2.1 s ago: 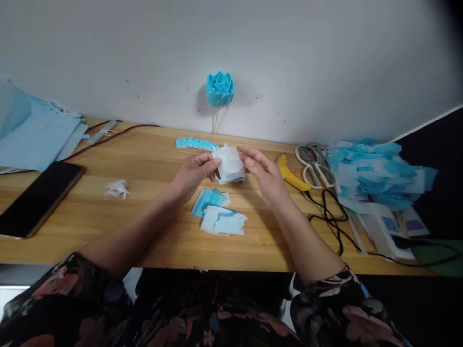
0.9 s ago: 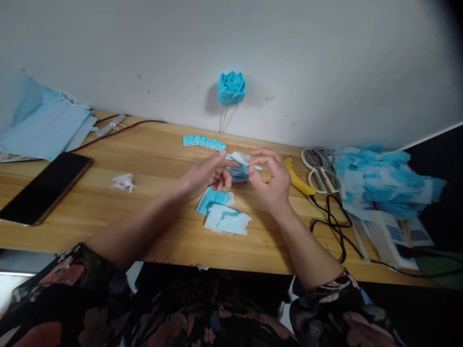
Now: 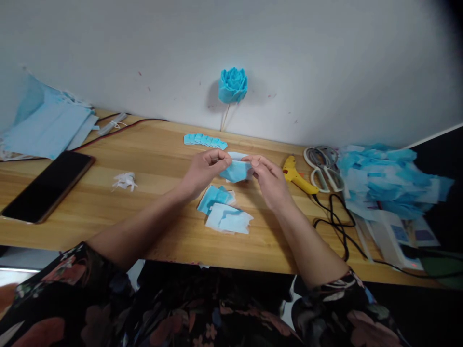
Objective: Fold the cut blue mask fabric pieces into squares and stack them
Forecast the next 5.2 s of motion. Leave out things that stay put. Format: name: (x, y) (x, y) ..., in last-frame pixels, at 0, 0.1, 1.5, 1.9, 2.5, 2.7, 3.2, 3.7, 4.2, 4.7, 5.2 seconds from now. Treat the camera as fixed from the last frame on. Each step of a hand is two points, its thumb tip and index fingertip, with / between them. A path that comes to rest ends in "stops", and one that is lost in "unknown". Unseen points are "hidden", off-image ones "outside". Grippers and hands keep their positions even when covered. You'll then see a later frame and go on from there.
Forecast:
blue and white mask fabric piece: (237, 171) (237, 170) (239, 166) (238, 168) (237, 169) (237, 169) (238, 170) (240, 181) stops
left hand: (232, 160)/(228, 165) (231, 157)/(227, 163) (231, 164)/(232, 149) (231, 165)/(233, 149) (237, 158)/(236, 165) (236, 162)/(232, 167) (237, 164)/(230, 169) (239, 173)/(233, 179) (236, 166)/(234, 169) (235, 166)/(232, 170) (237, 170)/(235, 173)
right hand: (249, 159)/(242, 164) (253, 157)/(241, 157) (250, 162)/(251, 146) (249, 162)/(249, 145) (247, 164)/(248, 147) (246, 165)/(246, 148) (250, 160)/(243, 153) (243, 168)/(238, 172) (239, 169)/(237, 175) (242, 166)/(241, 175) (243, 165)/(241, 174)

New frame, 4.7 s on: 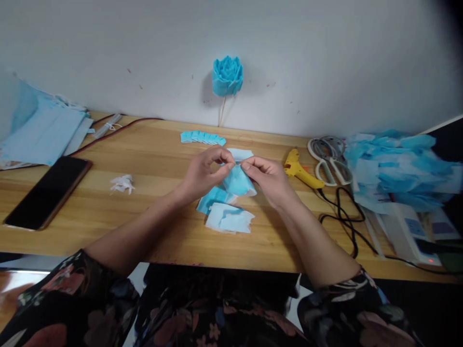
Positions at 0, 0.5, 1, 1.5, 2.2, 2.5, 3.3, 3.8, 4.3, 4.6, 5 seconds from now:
blue and white mask fabric piece: (239, 180) (240, 180) (238, 178) (243, 172) (235, 158) (239, 156) (233, 157) (233, 156) (239, 156) (240, 158) (259, 157)
left hand: (233, 164)/(230, 169) (235, 168)/(234, 171) (232, 162)/(229, 165) (239, 165)/(239, 150) (231, 163)/(227, 139) (220, 155)/(220, 139) (235, 167)/(230, 163) (237, 163)/(230, 164) (224, 160)/(224, 162) (230, 165)/(231, 166) (219, 152)/(224, 149)
right hand: (240, 163)/(240, 173) (241, 162)/(240, 172) (240, 163)/(240, 171) (248, 155)/(246, 165) (241, 164)/(239, 149) (246, 160)/(243, 145) (238, 170)/(232, 147) (235, 174)/(230, 148) (253, 157)/(248, 145) (238, 169)/(237, 149) (271, 148)/(275, 148)

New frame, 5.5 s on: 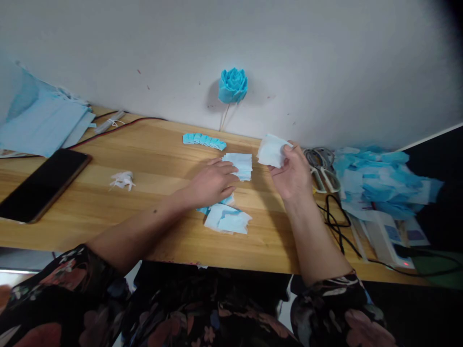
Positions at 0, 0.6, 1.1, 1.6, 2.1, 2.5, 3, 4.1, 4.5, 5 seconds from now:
blue and white mask fabric piece: (273, 150) (242, 164) (239, 164) (254, 156) (248, 157) (263, 150) (266, 152) (265, 147) (269, 147) (244, 163)
left hand: (234, 187)/(236, 184) (231, 190)/(233, 191) (212, 166)/(225, 172) (213, 167)/(229, 169) (217, 169)/(233, 170) (217, 175)/(233, 179) (219, 173)/(237, 173) (223, 182)/(235, 185) stops
right hand: (283, 145)/(286, 147) (248, 156)/(253, 158) (247, 157)/(251, 159) (264, 150)/(268, 153) (256, 152)/(258, 155) (271, 148)/(273, 151) (272, 145)/(271, 148) (276, 145)/(270, 148) (281, 145)/(281, 147) (249, 156)/(255, 159)

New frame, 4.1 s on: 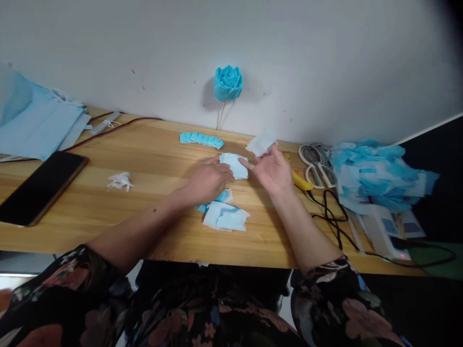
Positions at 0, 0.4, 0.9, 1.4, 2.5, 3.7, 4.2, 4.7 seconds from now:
blue and white mask fabric piece: (261, 144) (265, 144) (241, 161) (236, 162) (237, 160) (237, 160) (237, 160) hidden
blue and white mask fabric piece: (232, 219) (232, 219) (232, 219) (232, 219) (232, 219) (227, 216) (233, 192) (232, 174)
pale white mask fabric piece: (214, 214) (214, 214) (214, 214) (214, 214) (214, 214) (214, 214) (219, 190) (219, 177)
left hand: (220, 180)/(233, 183) (220, 181)/(231, 185) (222, 179)/(232, 184) (210, 160)/(223, 164) (226, 172)/(234, 170) (237, 166)/(234, 174) (231, 179)/(244, 159) (224, 164)/(236, 151)
right hand: (272, 142)/(266, 145) (277, 141)/(278, 143) (246, 153)/(252, 156) (243, 155)/(247, 158) (255, 154)/(252, 150) (225, 204)/(227, 207) (240, 167)/(232, 173) (240, 172)/(241, 176)

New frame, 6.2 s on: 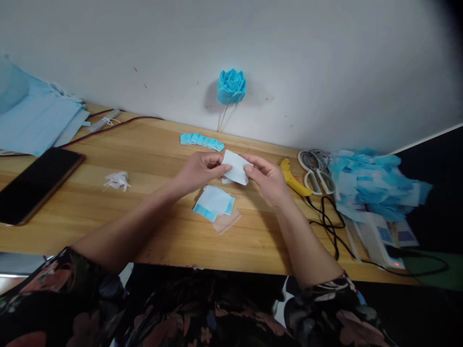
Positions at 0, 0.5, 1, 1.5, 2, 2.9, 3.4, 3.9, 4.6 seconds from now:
left hand: (232, 167)/(223, 175) (226, 147)/(232, 164) (229, 157)/(226, 164) (229, 153)/(225, 169) (229, 159)/(225, 165) (226, 147)/(226, 164) (228, 158)/(224, 166) (224, 152)/(221, 163) (227, 154)/(224, 152)
right hand: (243, 166)/(238, 157) (248, 170)/(253, 174) (257, 159)/(249, 146) (242, 164)/(245, 176) (240, 167)/(244, 179) (240, 164)/(243, 176) (241, 166)/(240, 168) (243, 165)/(242, 165) (243, 165)/(241, 164)

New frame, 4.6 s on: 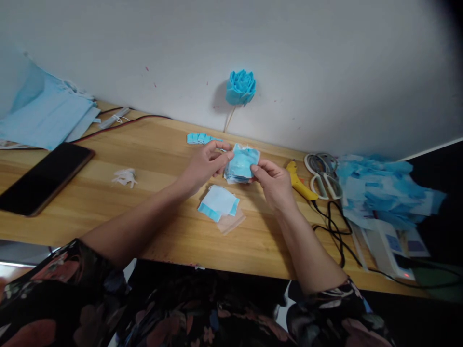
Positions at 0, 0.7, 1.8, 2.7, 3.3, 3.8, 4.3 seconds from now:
left hand: (234, 155)/(230, 153) (232, 156)/(234, 158) (239, 170)/(231, 166) (233, 167)/(232, 166) (232, 165)/(229, 169) (227, 167)/(231, 162) (224, 163)/(229, 159)
right hand: (250, 166)/(248, 165) (265, 161)/(254, 159) (259, 161)/(258, 161) (256, 170)/(255, 166) (254, 169)/(255, 163) (256, 171)/(255, 170) (257, 168)/(259, 165)

